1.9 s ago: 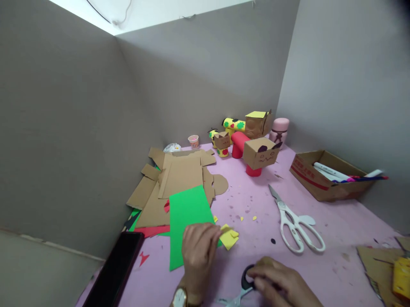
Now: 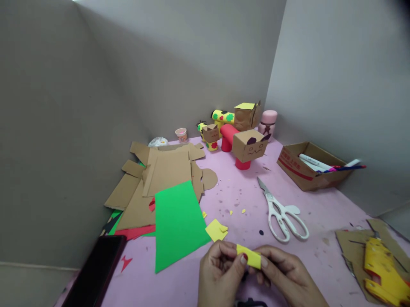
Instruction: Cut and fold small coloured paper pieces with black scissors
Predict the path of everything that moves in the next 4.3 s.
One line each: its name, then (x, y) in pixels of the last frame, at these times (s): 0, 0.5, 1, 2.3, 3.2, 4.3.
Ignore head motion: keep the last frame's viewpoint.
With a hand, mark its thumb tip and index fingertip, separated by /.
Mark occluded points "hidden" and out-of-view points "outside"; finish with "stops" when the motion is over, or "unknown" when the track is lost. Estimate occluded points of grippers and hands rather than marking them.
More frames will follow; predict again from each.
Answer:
small folded yellow paper piece: (249, 257) (251, 260) (250, 265) (251, 256) (253, 267) (252, 262)
left hand: (247, 254)/(238, 263) (248, 256)/(246, 263) (246, 255)/(243, 270) (246, 258)/(248, 279) (249, 256)/(245, 272) (249, 263)/(245, 270)
right hand: (256, 256)/(248, 271) (254, 259)/(255, 280) (250, 258)/(255, 279) (245, 258)/(255, 275) (248, 257)/(255, 279) (255, 265)/(255, 283)

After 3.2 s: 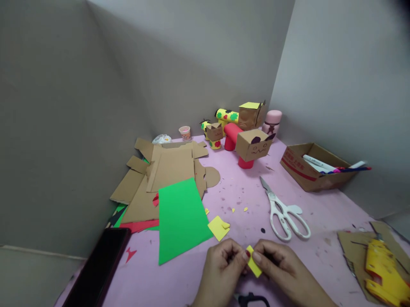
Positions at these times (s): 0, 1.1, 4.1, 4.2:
small folded yellow paper piece: (254, 262) (253, 256) (249, 252) (248, 254)
right hand: (250, 252)/(255, 273) (256, 259)/(256, 277) unknown

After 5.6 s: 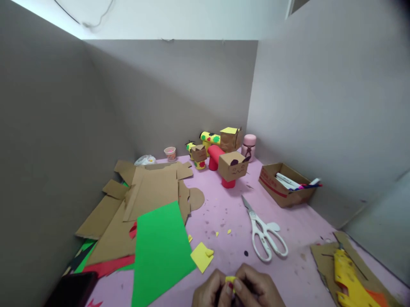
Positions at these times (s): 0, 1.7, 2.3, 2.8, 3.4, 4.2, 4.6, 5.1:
small folded yellow paper piece: (231, 280) hidden hidden (234, 287) (234, 289) (232, 286) (238, 287) (236, 290)

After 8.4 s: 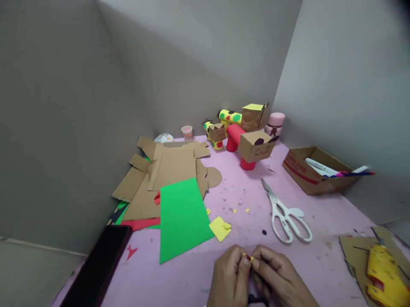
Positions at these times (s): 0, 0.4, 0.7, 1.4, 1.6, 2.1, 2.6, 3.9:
left hand: (249, 255)/(250, 275) (246, 251)/(247, 271) (246, 248)/(246, 268) (246, 250)/(247, 269) (246, 245)/(241, 263) (245, 247)/(242, 258) (244, 247)/(244, 259) (248, 248)/(247, 268)
right hand: (250, 256)/(257, 278) (249, 255)/(254, 275) (253, 262)/(249, 275) (252, 260)/(253, 277) (251, 260)/(251, 277) (249, 256)/(250, 271) (247, 256)/(251, 270) (247, 254)/(246, 268)

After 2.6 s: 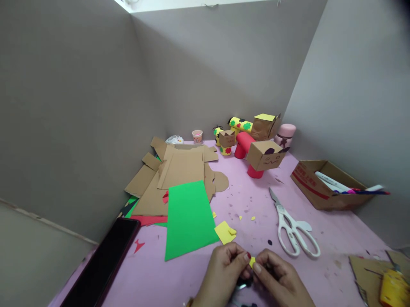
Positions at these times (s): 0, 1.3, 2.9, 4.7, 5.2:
small folded yellow paper piece: (252, 262) (253, 256) (258, 259) (253, 251) (253, 251)
left hand: (249, 252)/(248, 265) (254, 253)/(252, 274) (256, 268)/(259, 276) unknown
right hand: (253, 261)/(256, 277) (253, 259)/(251, 273) (257, 265)/(258, 273) (254, 249)/(256, 262) (254, 249)/(256, 263)

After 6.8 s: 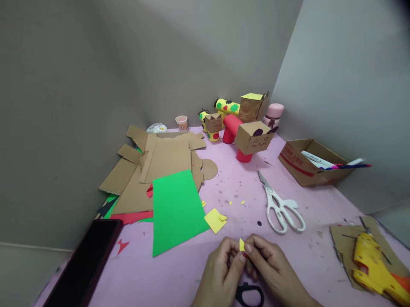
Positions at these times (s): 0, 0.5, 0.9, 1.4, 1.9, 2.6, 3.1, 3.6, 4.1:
black-handled scissors: (243, 291) (227, 281) (232, 285) (250, 242) (259, 244) (261, 245) (262, 242) (261, 244) (261, 246)
small folded yellow paper piece: (242, 245) (215, 229) (207, 225) (228, 240) (249, 261) (250, 257) (249, 253) (251, 259) (249, 261)
left hand: (245, 250)/(244, 266) (220, 230)/(217, 237) (211, 227)/(209, 229) (229, 241)/(228, 251) (248, 259)/(248, 277) (245, 260)/(250, 262) (241, 253)/(245, 252) (245, 267)/(253, 269) (240, 255)/(246, 264)
right hand: (243, 243)/(248, 264) (250, 287)/(235, 268) (236, 286)/(225, 277) (253, 254)/(242, 236) (245, 261)/(249, 243) (245, 256)/(252, 242) (248, 251)/(253, 239) (251, 258)/(252, 244) (247, 267)/(251, 246)

